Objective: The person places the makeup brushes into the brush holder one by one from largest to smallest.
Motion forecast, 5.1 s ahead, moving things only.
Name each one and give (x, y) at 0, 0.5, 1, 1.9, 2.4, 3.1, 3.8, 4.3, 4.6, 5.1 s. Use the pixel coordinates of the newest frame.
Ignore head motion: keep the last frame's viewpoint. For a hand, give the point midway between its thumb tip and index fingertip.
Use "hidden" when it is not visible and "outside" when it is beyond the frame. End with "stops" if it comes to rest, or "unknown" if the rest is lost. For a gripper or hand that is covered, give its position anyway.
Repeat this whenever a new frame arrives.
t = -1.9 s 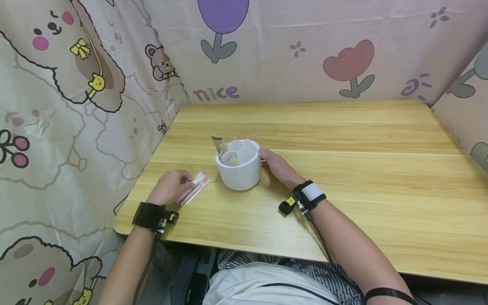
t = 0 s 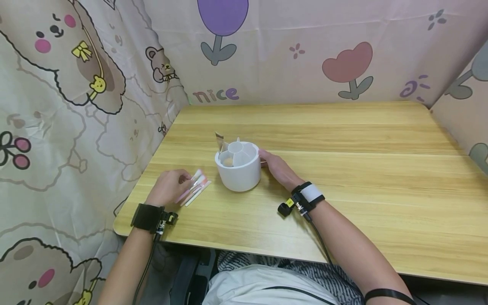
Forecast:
large pink makeup brush: (193, 180) (193, 180) (193, 179) (194, 176) (194, 164) (195, 150) (203, 149) (215, 147) (221, 147) (228, 149)
left hand: (193, 183) (193, 183) (193, 183) (195, 179) (195, 167) (197, 154) (205, 152) (218, 150) (224, 151) (232, 155)

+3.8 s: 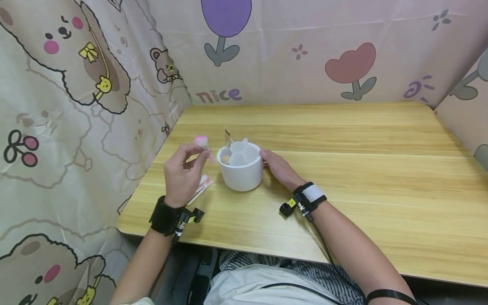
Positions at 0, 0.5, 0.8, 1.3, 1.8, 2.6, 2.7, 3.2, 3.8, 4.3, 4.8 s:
large pink makeup brush: (205, 148) (217, 147) (223, 147) (230, 149) (238, 151) (239, 154) (239, 154) (240, 155) (243, 161) stops
left hand: (208, 152) (220, 149) (226, 150) (234, 154) (240, 159) (241, 162) (242, 162) (244, 161) (239, 161) (231, 160) (221, 160)

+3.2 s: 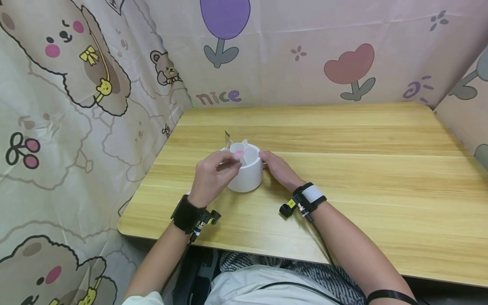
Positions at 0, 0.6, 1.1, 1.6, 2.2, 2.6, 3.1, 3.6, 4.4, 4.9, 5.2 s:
left hand: (243, 162) (238, 162) (230, 161) (220, 161) (209, 166) (205, 170) (203, 180) (201, 183) stops

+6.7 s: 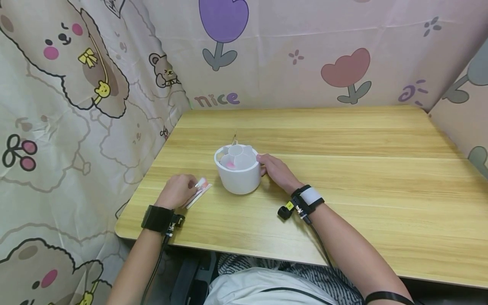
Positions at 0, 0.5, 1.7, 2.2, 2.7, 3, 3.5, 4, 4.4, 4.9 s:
smaller pink makeup brush: (198, 185) (198, 185) (198, 184) (199, 184) (199, 185) (199, 185) (200, 185) (199, 184) (199, 183) (196, 172)
left hand: (198, 188) (198, 188) (199, 188) (198, 188) (199, 188) (199, 188) (199, 188) (199, 189) (199, 188) (198, 176)

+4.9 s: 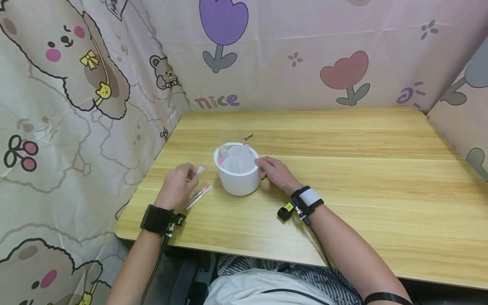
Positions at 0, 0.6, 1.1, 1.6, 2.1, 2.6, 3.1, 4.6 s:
smaller pink makeup brush: (196, 173) (200, 163) (204, 158) (206, 156) (212, 158) (218, 159) (221, 160) (228, 162)
left hand: (198, 177) (200, 167) (203, 163) (207, 160) (214, 161) (221, 163) (225, 164) (230, 167)

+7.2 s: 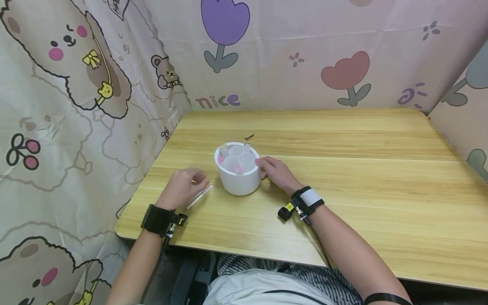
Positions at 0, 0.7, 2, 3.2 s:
left hand: (209, 181) (206, 188) (207, 192) (209, 191)

